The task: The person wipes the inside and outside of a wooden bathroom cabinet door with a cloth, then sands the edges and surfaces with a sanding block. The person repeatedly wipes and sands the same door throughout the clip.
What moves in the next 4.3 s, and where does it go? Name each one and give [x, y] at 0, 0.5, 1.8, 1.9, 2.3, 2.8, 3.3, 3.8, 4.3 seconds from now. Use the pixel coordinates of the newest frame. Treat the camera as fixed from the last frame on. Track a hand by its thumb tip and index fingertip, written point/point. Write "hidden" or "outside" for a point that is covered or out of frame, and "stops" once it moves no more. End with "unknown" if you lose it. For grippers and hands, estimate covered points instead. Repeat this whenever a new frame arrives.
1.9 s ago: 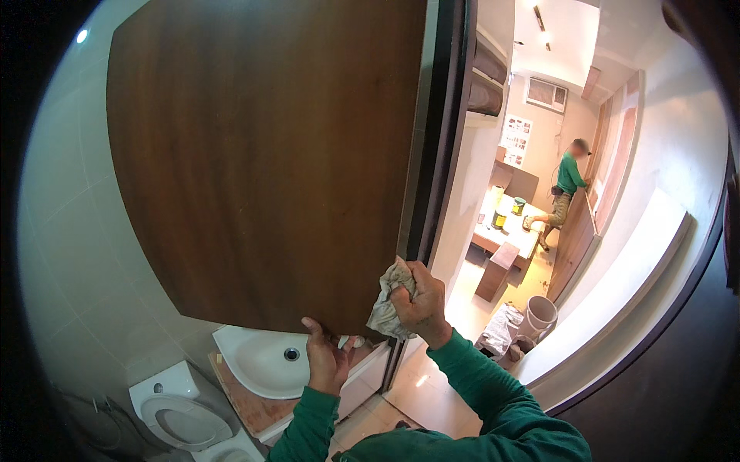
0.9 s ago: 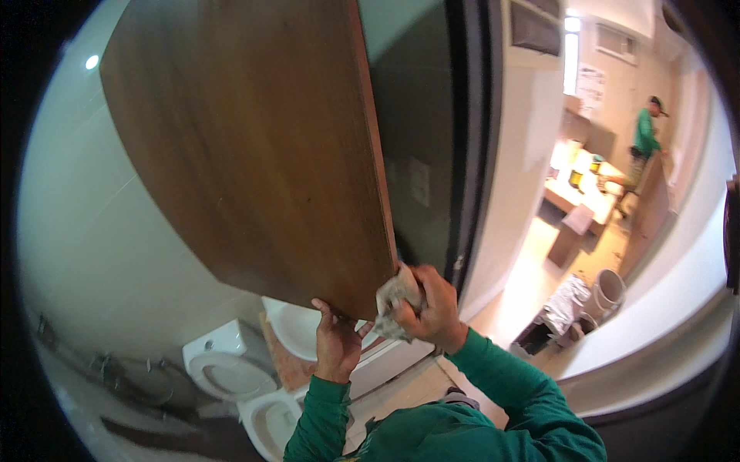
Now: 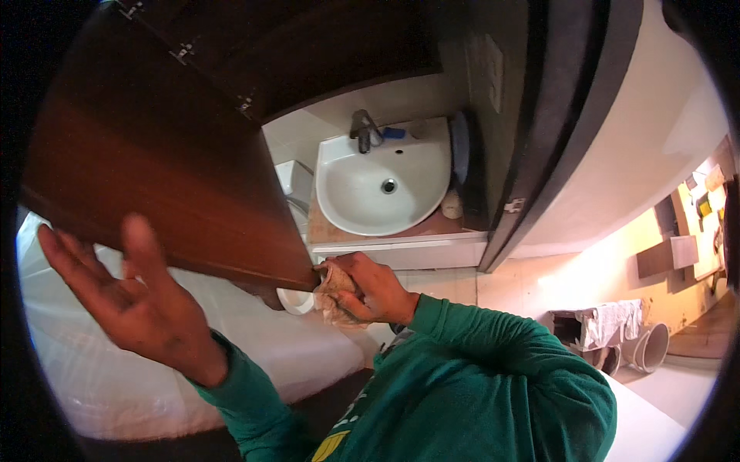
brown wooden cabinet door: [162, 167] hidden [118, 157] [111, 155] [137, 189] [195, 194] [193, 211] [195, 222] [195, 213]
crumpled beige cloth: [335, 296] [437, 209] [443, 212] stops
wooden sanding block: hidden hidden hidden hidden hidden hidden [479, 204] [409, 229] [359, 250]
right hand: [344, 297]/[341, 260] [439, 211]/[444, 201] [464, 231]/[470, 229] [463, 225]/[470, 223] [467, 212]/[475, 211] [476, 202]/[487, 203] [480, 201]/[490, 196] [427, 204]/[393, 213] [375, 223]/[337, 237]

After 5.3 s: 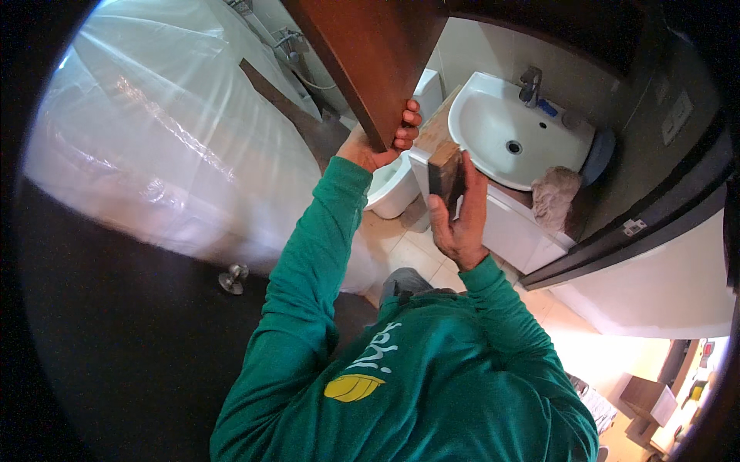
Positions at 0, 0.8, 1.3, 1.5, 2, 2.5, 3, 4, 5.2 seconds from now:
brown wooden cabinet door: [376, 46] outside [383, 34] [381, 29] [431, 9] [370, 10] outside outside outside
wooden sanding block: [446, 179] [387, 71] [414, 177] [429, 192] outside [424, 184] outside [330, 44] [382, 160]
left hand: [397, 99]/[408, 107] [410, 88]/[425, 77] [390, 89]/[410, 97] [401, 91]/[418, 101] [391, 87]/[421, 81] [396, 89]/[417, 104] [409, 103]/[429, 93] [375, 105]/[406, 103] [372, 113]/[406, 116]
right hand: [430, 198]/[468, 155] [365, 100]/[404, 39] [401, 192]/[426, 152] [412, 205]/[443, 166] [327, 38]/outside [406, 198]/[436, 156] [337, 18]/outside [310, 91]/[339, 1] [366, 182]/[398, 134]

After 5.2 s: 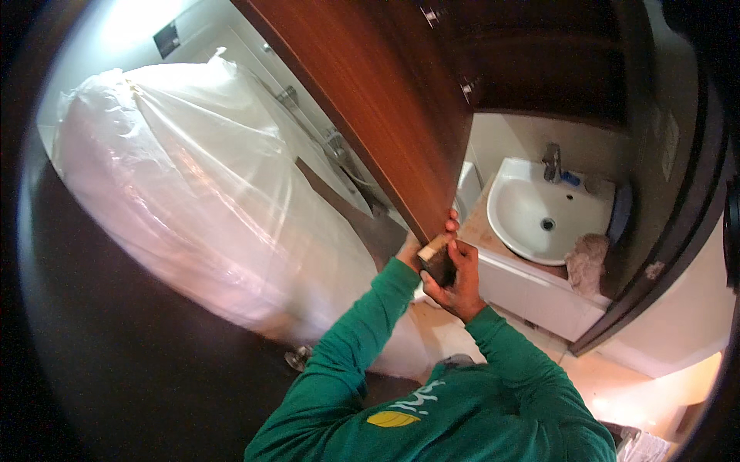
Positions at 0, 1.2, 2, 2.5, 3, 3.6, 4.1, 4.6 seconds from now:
brown wooden cabinet door: [387, 87] [353, 34] [398, 79] hidden hidden hidden hidden hidden
wooden sanding block: [437, 260] [354, 141] [525, 291] outside outside outside outside outside
left hand: [425, 217]/[453, 218] [356, 152]/[380, 132] [380, 257]/[382, 253] [486, 347]/[488, 343] [501, 353]/[493, 352] [491, 355]/[483, 357] [489, 352]/[481, 357] [480, 353]/[477, 357]
right hand: [424, 279]/[449, 238] [349, 169]/[365, 96] [517, 304]/[522, 282] outside outside outside outside outside

